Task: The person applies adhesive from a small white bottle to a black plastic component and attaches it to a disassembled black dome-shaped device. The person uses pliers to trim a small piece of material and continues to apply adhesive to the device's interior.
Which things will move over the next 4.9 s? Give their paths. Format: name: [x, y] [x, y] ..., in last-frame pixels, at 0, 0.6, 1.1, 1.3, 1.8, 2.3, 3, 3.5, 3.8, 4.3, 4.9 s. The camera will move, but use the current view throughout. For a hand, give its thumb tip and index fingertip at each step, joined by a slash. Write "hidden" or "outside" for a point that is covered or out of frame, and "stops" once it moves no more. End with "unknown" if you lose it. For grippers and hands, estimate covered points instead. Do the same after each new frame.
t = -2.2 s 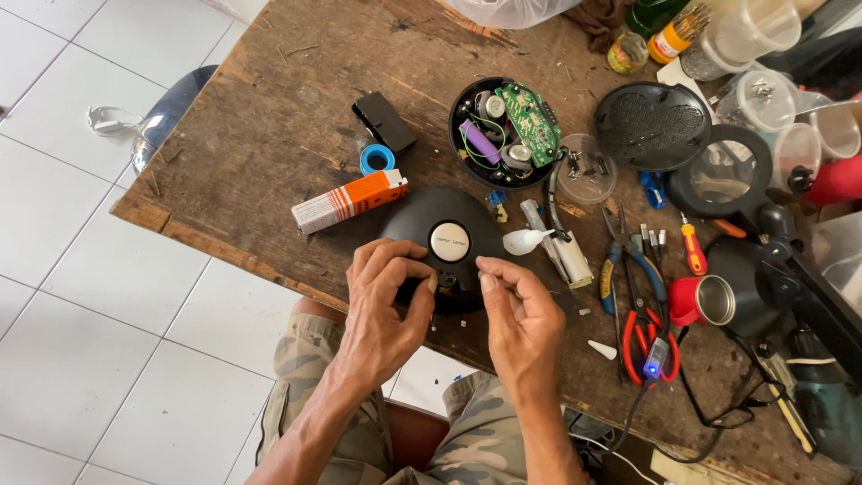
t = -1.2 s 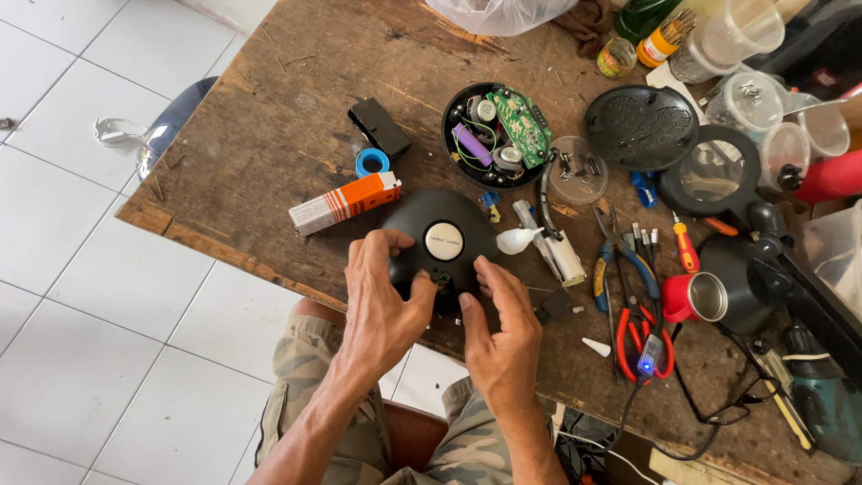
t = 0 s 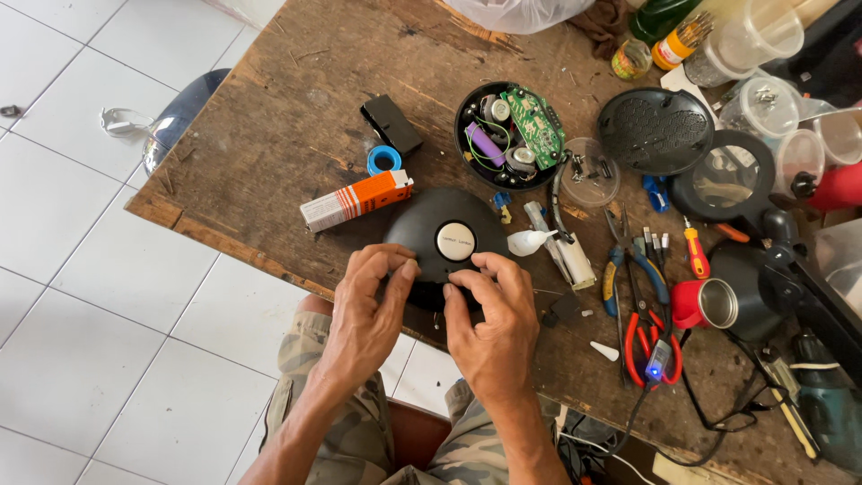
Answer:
black dome-shaped speaker shell: [446, 242] [447, 245] [449, 249] [449, 250] [448, 247] [448, 248] [455, 255] [470, 269] [462, 279] [453, 286] [453, 285]
small black plastic piece: hidden hidden hidden hidden hidden [484, 275] [496, 313] [486, 311] [482, 317] [476, 323] [479, 324]
left hand: [409, 266]/[415, 273] [437, 281]/[441, 275] [446, 281]/[448, 279] [447, 283]/[449, 274] [447, 281]/[449, 278] [441, 303]/[419, 227] [447, 305]/[426, 210] [474, 329]/[456, 210] [473, 342]/[438, 235] [467, 349]/[418, 259] [474, 347]/[419, 258]
right hand: [453, 285]/[452, 278] [460, 292]/[456, 279] [547, 312]/[513, 318] [515, 327]/[512, 324] [471, 296]/[470, 265] [487, 278]/[478, 267] [499, 321]/[503, 302] [492, 322]/[493, 303] [488, 326]/[490, 310] [483, 328]/[480, 317] [487, 329]/[484, 321]

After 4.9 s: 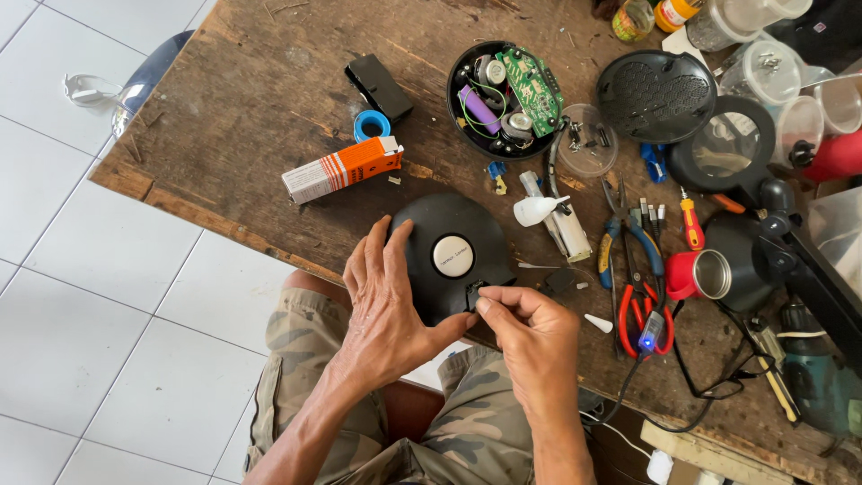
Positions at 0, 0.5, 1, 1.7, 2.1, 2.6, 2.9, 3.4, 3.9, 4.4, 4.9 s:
small white glue bottle: [535, 210] [535, 210] [535, 210] [535, 210] [535, 210] [535, 210] [535, 210] [535, 210] [543, 208] [570, 303] [545, 306]
small black plastic piece: [474, 295] [475, 295] [472, 294] [469, 292] [472, 294] [494, 299] [492, 314] [485, 330] [423, 285] [430, 210] [421, 185]
left hand: [469, 318]/[411, 228] [475, 315]/[412, 229] [466, 317]/[437, 248] [459, 320]/[457, 288] [467, 312]/[446, 271] [472, 326]/[452, 290] [485, 331]/[487, 302] [479, 336]/[476, 333] [415, 289]/[417, 291] [420, 219]/[420, 220] [414, 191]/[411, 198]
right hand: [482, 300]/[478, 293] [480, 298]/[477, 293] [477, 299]/[474, 292] [475, 300]/[473, 292] [480, 300]/[474, 286] [505, 312]/[503, 295] [506, 325]/[500, 308] [495, 332]/[484, 322] [523, 217]/[541, 199] [535, 309]/[545, 280] [522, 311]/[523, 285]

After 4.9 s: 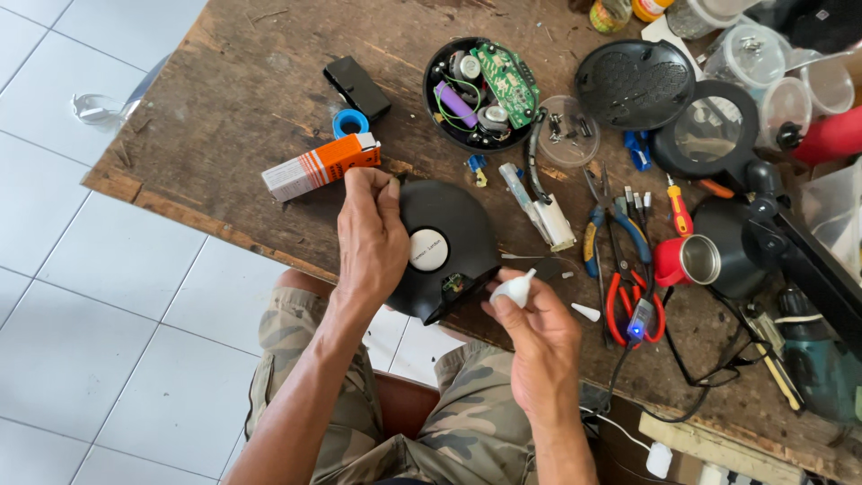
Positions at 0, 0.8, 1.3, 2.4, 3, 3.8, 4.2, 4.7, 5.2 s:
small white glue bottle: [512, 291] [501, 339] [482, 340] [473, 333] [467, 331] [467, 331] [467, 335] [474, 346] [501, 337]
small black plastic piece: [396, 179] [351, 166] [357, 170] stops
left hand: [389, 185]/[386, 193] [343, 178]/[343, 183] [348, 182]/[348, 188] [351, 180]/[351, 186] [350, 181]/[350, 186] [351, 180]/[351, 186] stops
right hand: [501, 301]/[503, 275] [495, 344]/[503, 320] [494, 344]/[489, 325] [489, 337]/[482, 319] [486, 336]/[478, 318] [486, 336]/[477, 317] [486, 339]/[478, 322] [492, 348]/[485, 334] [502, 337]/[510, 317]

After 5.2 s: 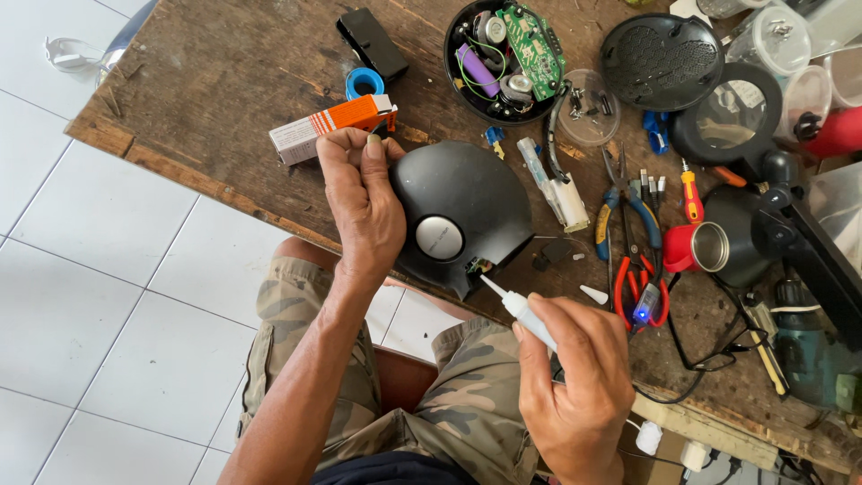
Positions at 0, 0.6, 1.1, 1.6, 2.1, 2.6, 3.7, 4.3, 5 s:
black dome-shaped speaker shell: [459, 217] [456, 209] [454, 206] [450, 208] [433, 223] stops
small white glue bottle: [531, 319] [538, 299] [530, 290] [568, 277] [546, 204] [541, 198] stops
small black plastic piece: [380, 132] [373, 130] [370, 130] [370, 130] [392, 132] [401, 131] [502, 265] [501, 262] [464, 262]
left hand: [371, 143]/[372, 147] [364, 142]/[365, 148] [360, 142]/[363, 149] [361, 141]/[362, 147] [385, 135]/[381, 138] [391, 143]/[388, 144] [492, 266]/[488, 269] [435, 247]/[415, 202] [446, 294]/[412, 195]
right hand: [524, 319]/[535, 299] [526, 296]/[545, 282] [518, 283]/[536, 275] [550, 284]/[585, 259] [537, 205]/[556, 202] [530, 209]/[560, 188] [508, 283]/[516, 265] [509, 273]/[507, 264] [478, 279]/[462, 269]

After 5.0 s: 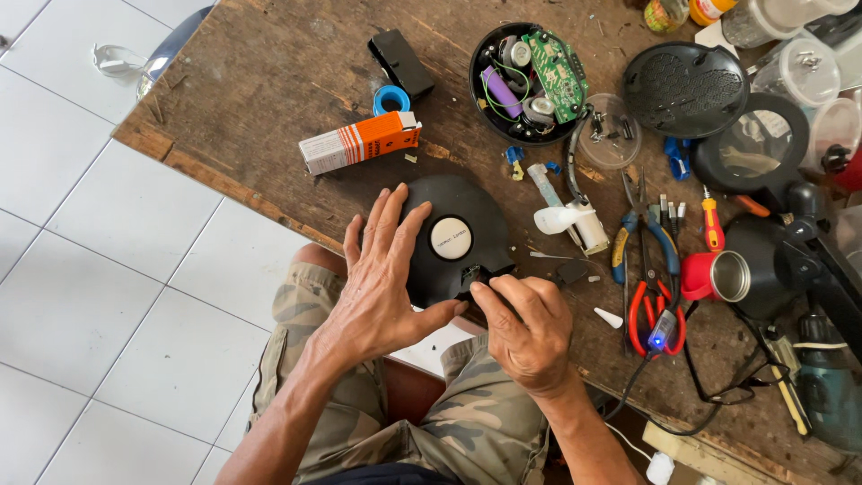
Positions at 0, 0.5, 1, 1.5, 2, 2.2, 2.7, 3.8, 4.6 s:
left hand: [458, 307]/[430, 209] [455, 308]/[431, 209] [458, 309]/[431, 209] [462, 296]/[428, 208] [464, 295]/[428, 206] [458, 294]/[428, 207] [468, 298]/[429, 208] [463, 291]/[430, 206] [449, 302]/[455, 274]
right hand: [492, 295]/[476, 284] [497, 287]/[475, 279] [489, 283]/[474, 280] stops

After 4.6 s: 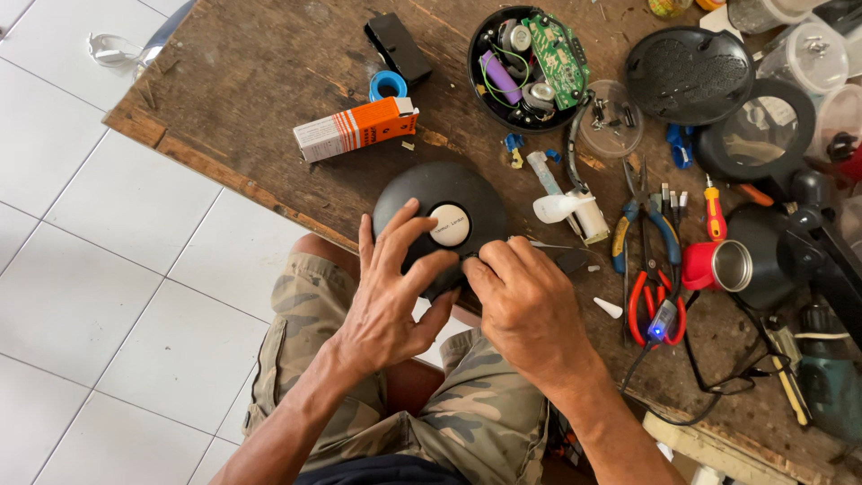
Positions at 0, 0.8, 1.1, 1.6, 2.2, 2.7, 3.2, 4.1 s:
left hand: [447, 291]/[453, 262] [461, 281]/[461, 275] [461, 281]/[462, 277] [460, 280]/[461, 276] [461, 281]/[462, 273] [457, 284]/[456, 265] [459, 288]/[457, 273] [460, 300]/[402, 196]
right hand: [490, 265]/[480, 280] [477, 265]/[469, 268] [491, 265]/[497, 260] [476, 265]/[469, 260] [477, 265]/[468, 262] [475, 267]/[474, 259] [482, 271]/[469, 260] [494, 273]/[506, 234]

